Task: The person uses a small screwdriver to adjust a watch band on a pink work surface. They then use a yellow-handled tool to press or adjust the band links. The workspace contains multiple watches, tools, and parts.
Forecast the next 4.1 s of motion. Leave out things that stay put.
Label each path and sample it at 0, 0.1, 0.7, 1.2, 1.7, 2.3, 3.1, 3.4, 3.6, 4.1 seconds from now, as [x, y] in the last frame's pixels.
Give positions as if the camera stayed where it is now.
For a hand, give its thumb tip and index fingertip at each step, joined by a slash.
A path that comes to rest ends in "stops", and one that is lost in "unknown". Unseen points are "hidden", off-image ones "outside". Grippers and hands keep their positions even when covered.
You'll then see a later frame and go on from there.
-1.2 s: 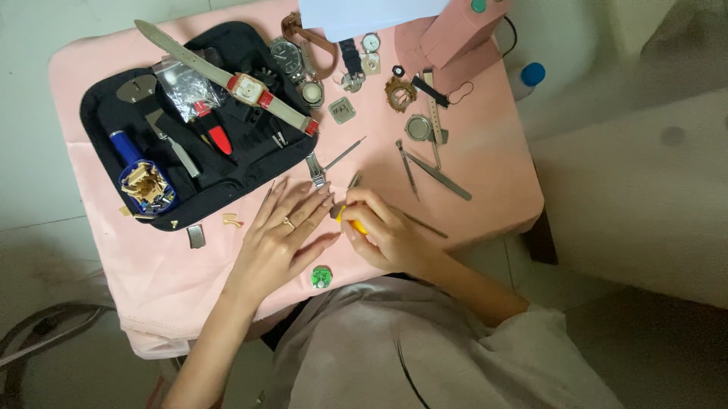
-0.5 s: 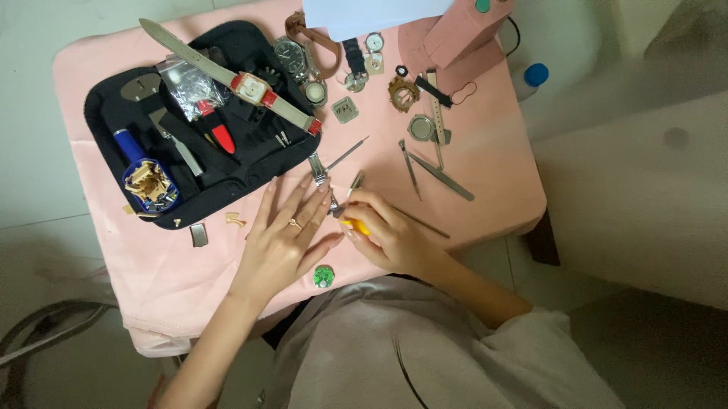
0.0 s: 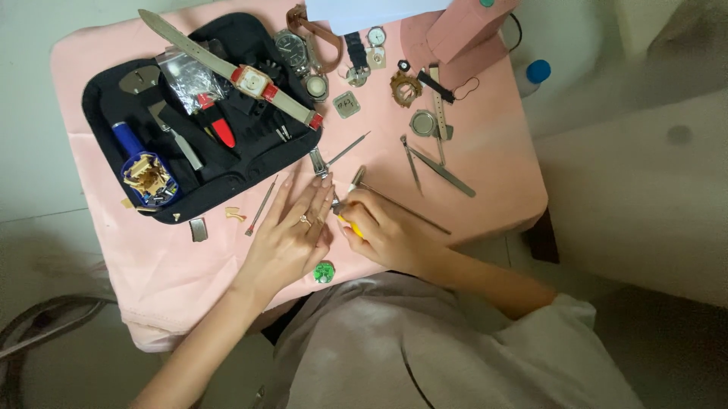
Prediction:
yellow-handled tool: [350, 222] [353, 222] [354, 220] [351, 218] [356, 217] [379, 214] [381, 207] [376, 211] [375, 211] [365, 212]
left hand: [326, 227]/[333, 191] [326, 228]/[334, 189] [320, 231]/[335, 192] [322, 233]/[335, 196] [322, 230]/[338, 191] [339, 227]/[351, 199] [347, 230]/[333, 215] [348, 227]/[335, 214] [341, 227]/[333, 218] [336, 222]/[348, 192]
right hand: [344, 226]/[344, 214] [340, 236]/[340, 219] [351, 223]/[352, 219] [348, 217]/[341, 213] [354, 226]/[350, 222] [357, 215]/[360, 205] [362, 201]/[373, 201] [355, 206]/[364, 206] [356, 207]/[361, 208] [350, 205]/[361, 206]

